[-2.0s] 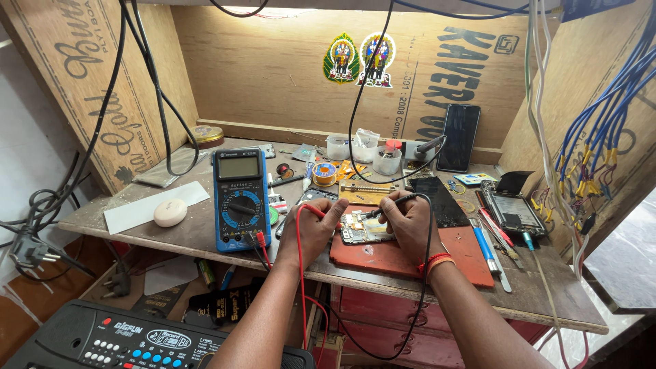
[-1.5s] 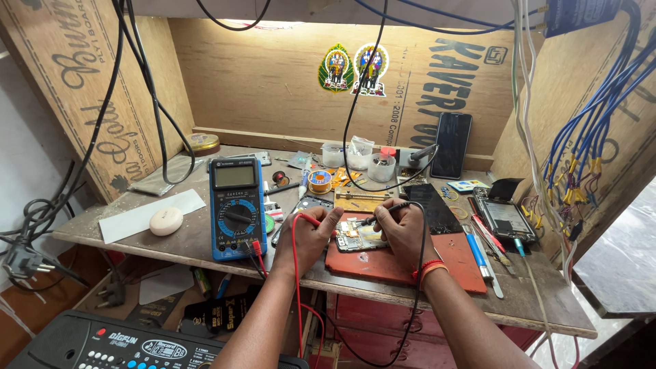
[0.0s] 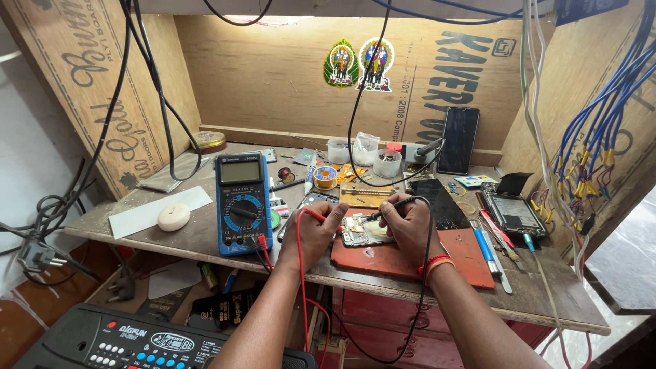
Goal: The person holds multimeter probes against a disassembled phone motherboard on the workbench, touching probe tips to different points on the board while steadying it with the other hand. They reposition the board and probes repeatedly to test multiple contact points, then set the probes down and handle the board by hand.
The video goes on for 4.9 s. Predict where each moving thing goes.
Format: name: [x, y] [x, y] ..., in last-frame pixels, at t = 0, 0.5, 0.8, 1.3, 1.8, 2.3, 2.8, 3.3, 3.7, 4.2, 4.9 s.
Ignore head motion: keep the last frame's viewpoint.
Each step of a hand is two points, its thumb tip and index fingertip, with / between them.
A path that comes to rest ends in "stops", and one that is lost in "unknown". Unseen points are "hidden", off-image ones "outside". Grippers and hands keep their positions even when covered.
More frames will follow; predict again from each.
red multimeter probe: [321, 218] [320, 219] [321, 219] [321, 219] [321, 219] [321, 219] [321, 219] [323, 221] [326, 224] [327, 225] [332, 227]
left hand: [347, 203]/[332, 228] [342, 207]/[334, 226] [343, 206]/[334, 227] [343, 198]/[337, 225] [343, 199]/[335, 226] [344, 199]/[336, 225] [344, 200]/[335, 227] [354, 211]/[344, 225] [358, 220]/[350, 226] [361, 224]/[355, 227] [361, 232]/[357, 231]

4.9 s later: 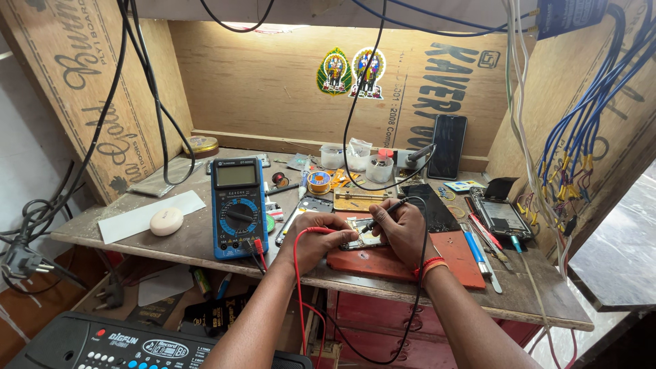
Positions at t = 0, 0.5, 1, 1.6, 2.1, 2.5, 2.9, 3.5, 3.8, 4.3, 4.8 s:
red multimeter probe: [326, 231] [322, 229] [324, 230] [324, 230] [323, 231] [324, 231] [321, 228] [313, 223] [316, 226] stops
left hand: [356, 236]/[351, 235] [354, 231]/[350, 230] [352, 235]/[350, 233] [352, 236]/[351, 232] [352, 237]/[351, 233] [351, 237]/[350, 233] [351, 231]/[348, 230] [343, 212]/[336, 234] [347, 218]/[342, 232] [352, 225]/[344, 235] [352, 225]/[344, 233]

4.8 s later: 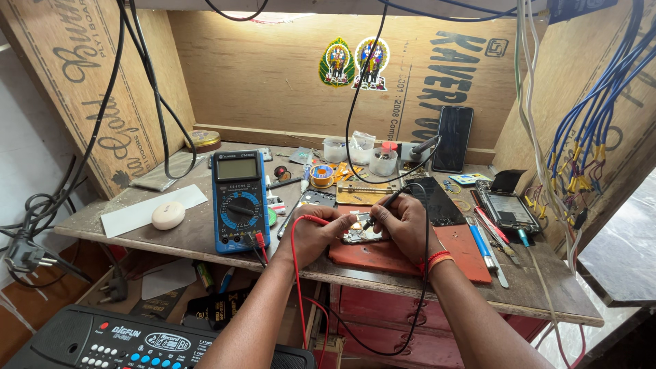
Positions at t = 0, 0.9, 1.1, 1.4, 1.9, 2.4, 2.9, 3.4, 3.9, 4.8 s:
left hand: [355, 219]/[347, 227] [356, 219]/[348, 228] [357, 220]/[348, 230] [358, 220]/[349, 229] [360, 221]/[351, 229] [354, 212]/[351, 220] [342, 202]/[331, 214] [333, 207]/[326, 208] [337, 203]/[330, 213] [336, 206]/[331, 214]

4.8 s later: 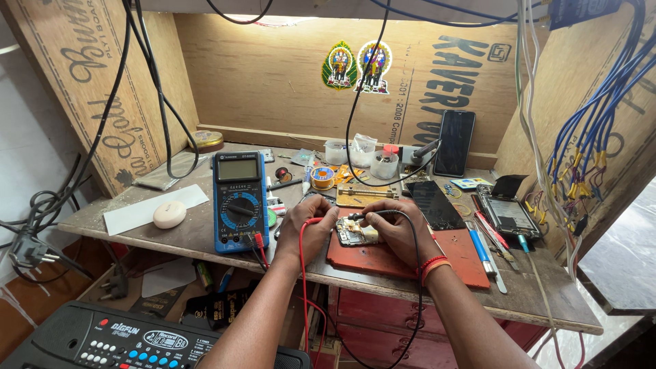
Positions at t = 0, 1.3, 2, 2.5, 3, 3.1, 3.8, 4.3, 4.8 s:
black multimeter probe: [373, 214] [373, 214] [374, 214] [374, 214] [378, 211] [380, 211] [394, 202] stops
left hand: [336, 209]/[331, 216] [335, 209]/[330, 217] [336, 209]/[330, 217] [335, 210]/[330, 218] [337, 203]/[329, 217] [339, 206]/[329, 216] [349, 221]/[337, 221] [351, 220]/[339, 225] [350, 219]/[341, 225]
right hand: [369, 215]/[363, 214] [368, 214]/[364, 214] [369, 215]/[365, 214] [368, 214]/[364, 214] [377, 209]/[373, 209] [378, 210]/[374, 209] [390, 193]/[385, 207] [387, 193]/[384, 213] [386, 196]/[384, 214]

